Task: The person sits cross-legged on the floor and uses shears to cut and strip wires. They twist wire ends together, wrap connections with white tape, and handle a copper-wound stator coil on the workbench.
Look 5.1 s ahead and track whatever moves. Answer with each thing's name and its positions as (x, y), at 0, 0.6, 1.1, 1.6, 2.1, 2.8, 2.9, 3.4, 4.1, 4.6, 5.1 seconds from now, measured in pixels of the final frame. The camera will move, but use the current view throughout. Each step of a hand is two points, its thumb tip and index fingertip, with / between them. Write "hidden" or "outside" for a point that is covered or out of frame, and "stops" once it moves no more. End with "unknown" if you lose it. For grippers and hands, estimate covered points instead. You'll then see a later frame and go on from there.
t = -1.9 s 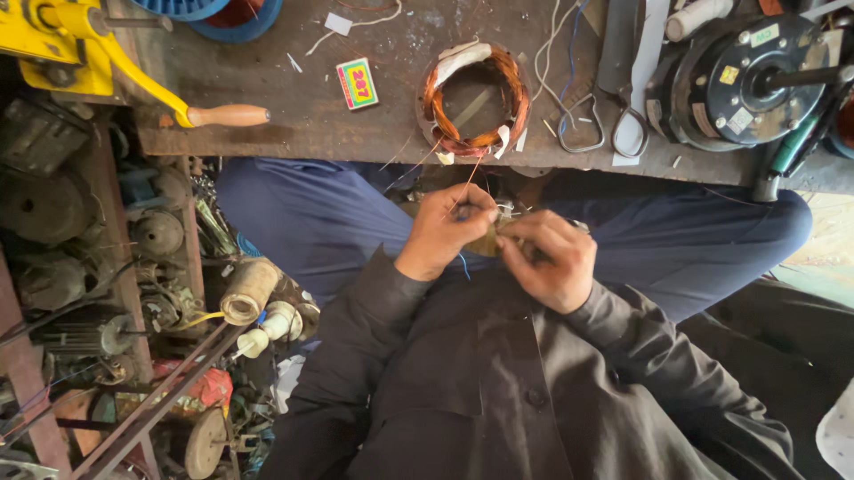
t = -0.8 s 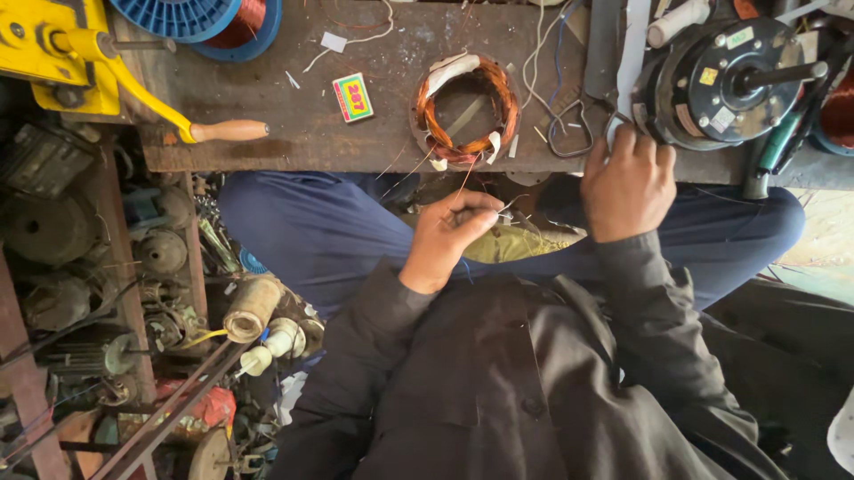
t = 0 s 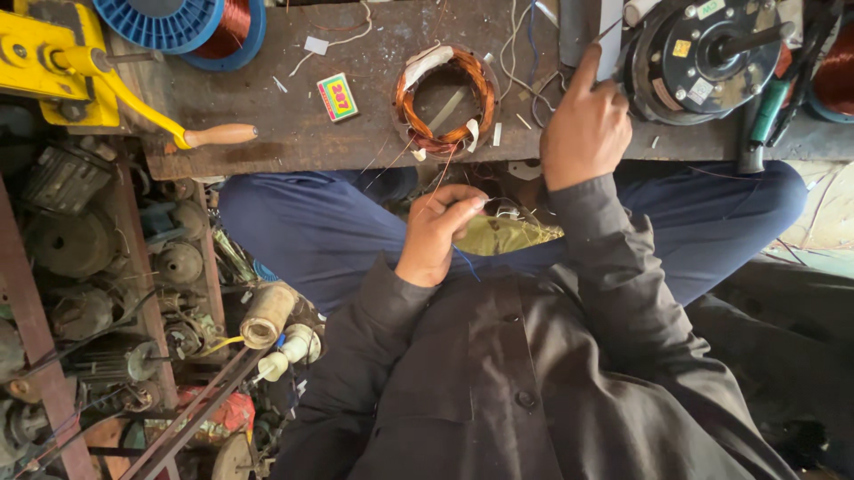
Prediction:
large metal shears: (583, 47) (655, 217) (520, 229) (526, 232) (546, 211) (589, 72) (586, 72) (588, 97) stops
short blue wire: (468, 261) (476, 262) (483, 259) (482, 258) (474, 255) (459, 207) (460, 206) (465, 204) (472, 202) (492, 181) (492, 181)
short blue wire: (532, 47) (532, 47) (532, 47) (532, 47) (532, 47) (532, 47) (532, 47) (532, 47) (565, 13) (493, 242) (293, 347)
left hand: (475, 203)/(483, 199) (475, 194)/(484, 190) (474, 191)/(480, 189) (468, 193)/(477, 189) (475, 197)/(478, 191) (480, 211)/(466, 187) (474, 202)/(467, 191) (447, 191)/(458, 184) (458, 190)/(466, 181) (452, 240)/(456, 220) (284, 328)/(305, 313)
right hand: (581, 103)/(606, 41) (634, 234)/(658, 178) (522, 275)/(531, 224) (526, 271)/(533, 227) (534, 246)/(548, 209) (561, 124)/(591, 94) (557, 126)/(589, 93) (518, 57)/(527, 50) (543, 54)/(559, 53) (508, 243)/(521, 236) (502, 203)/(504, 188)

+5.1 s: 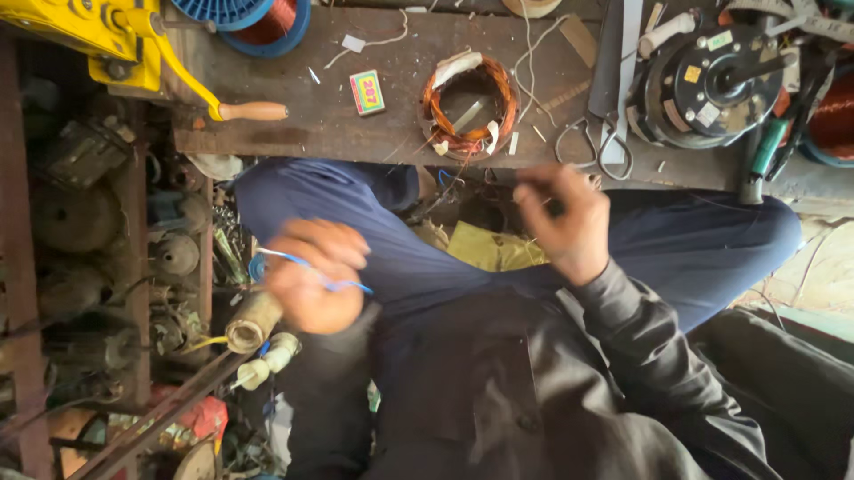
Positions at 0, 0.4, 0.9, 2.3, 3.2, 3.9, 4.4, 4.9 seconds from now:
short blue wire: (318, 273) (394, 100) (405, 149) (463, 172) (449, 182) stops
left hand: (305, 266)/(326, 258) (404, 68)/(411, 86) (400, 125)/(410, 127) (466, 178)/(470, 172) (473, 185)/(477, 181) stops
right hand: (524, 189)/(528, 175) (541, 117)/(539, 94) (577, 103)/(576, 56) (484, 199)/(481, 190) (482, 204)/(483, 192) (486, 202)/(487, 192) (497, 187)/(500, 181) (488, 191)/(491, 182)

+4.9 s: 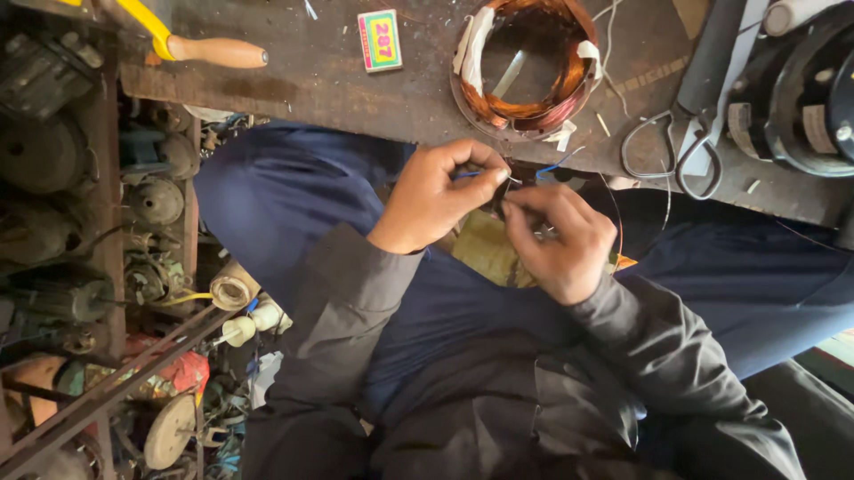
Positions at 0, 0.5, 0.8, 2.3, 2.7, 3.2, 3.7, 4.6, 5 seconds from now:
right hand: (518, 187)/(525, 177) (530, 186)/(536, 180) (531, 180)/(540, 173) (539, 179)/(546, 160) (539, 173)/(522, 183) (542, 166)/(544, 158) (535, 194)/(553, 182) (538, 172)/(521, 185) (530, 182)/(531, 173)

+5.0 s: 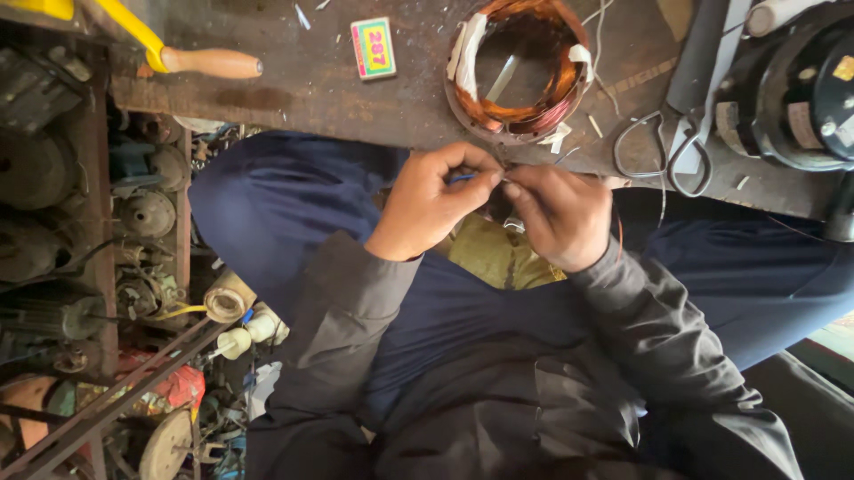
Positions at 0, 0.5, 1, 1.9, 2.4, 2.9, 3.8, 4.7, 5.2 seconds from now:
copper-wound stator coil: (518, 71) (518, 71) (518, 71) (518, 71) (518, 71) (518, 71) (543, 45) (564, 72) (564, 72)
short blue wire: (460, 177) (465, 175) (463, 171) (472, 162) (490, 177) (483, 190) stops
short white wire: (593, 12) (593, 12) (593, 12) (593, 12) (593, 12) (593, 12) (655, 64) (714, 110) (424, 293)
thin off-white wire: (598, 48) (598, 48) (598, 48) (598, 48) (598, 48) (598, 48) (662, 8) (699, 106) (699, 106)
left hand: (494, 178)/(495, 173) (495, 178)/(496, 173) (492, 175)/(499, 164) (501, 161)/(501, 154) (521, 191)/(516, 154) (472, 175)/(460, 126) (482, 139)/(531, 77) (315, 128)/(320, 104) (554, 313)/(580, 294)
right hand: (517, 183)/(518, 174) (514, 177)/(522, 169) (511, 179)/(521, 172) (520, 167)/(522, 174) (514, 206)/(523, 212) (608, 195)/(624, 192) (668, 122)/(690, 130) (697, 189)/(699, 177) (549, 296)/(572, 284)

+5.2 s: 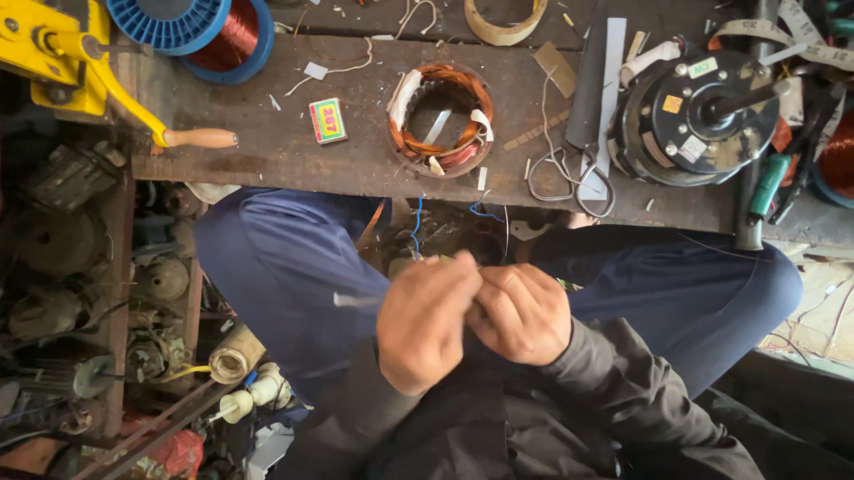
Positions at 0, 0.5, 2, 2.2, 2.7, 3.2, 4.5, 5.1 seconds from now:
short white wire: (367, 300) (451, 245) (493, 220) (487, 214) (480, 231) (467, 219) (455, 255) (460, 258)
left hand: (459, 299)/(470, 278) (443, 250)/(448, 239) (492, 218)/(501, 212) (489, 216)/(497, 212) (492, 217)/(498, 210) (491, 215)/(487, 206) (482, 214)/(490, 211) (487, 214)/(493, 213)
right hand: (471, 297)/(476, 278) (569, 234)/(585, 221) (504, 230)/(503, 221) (505, 230)/(508, 222) (499, 232)/(503, 225) (508, 222)/(511, 215) (500, 230)/(506, 220) (500, 222)/(504, 210)

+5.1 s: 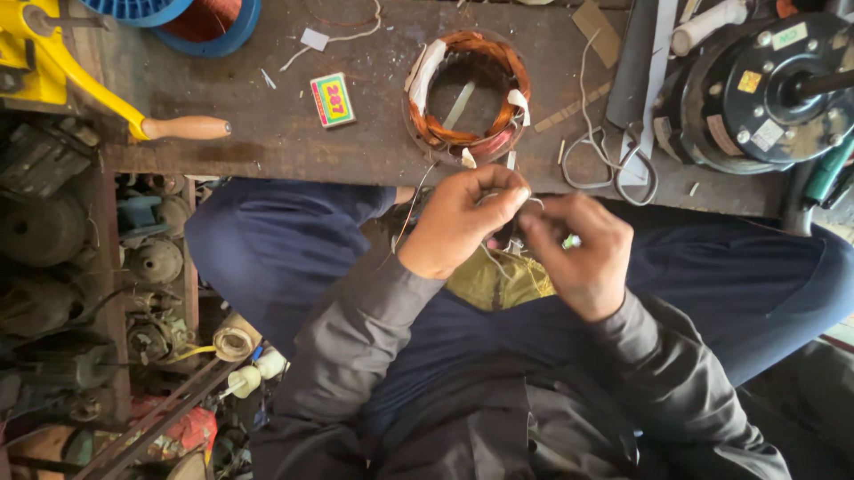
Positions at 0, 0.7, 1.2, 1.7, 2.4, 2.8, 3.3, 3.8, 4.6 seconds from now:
short white wire: (486, 248) (490, 249) (494, 243) (496, 197) (501, 237) (493, 243) stops
right hand: (533, 207)/(539, 195) (562, 179)/(566, 168) (539, 207)/(547, 198) (550, 198)/(561, 189) (541, 203)/(549, 193) (548, 201)/(554, 196) (541, 209)/(549, 201) (549, 198)/(557, 188) (544, 197)/(552, 189)

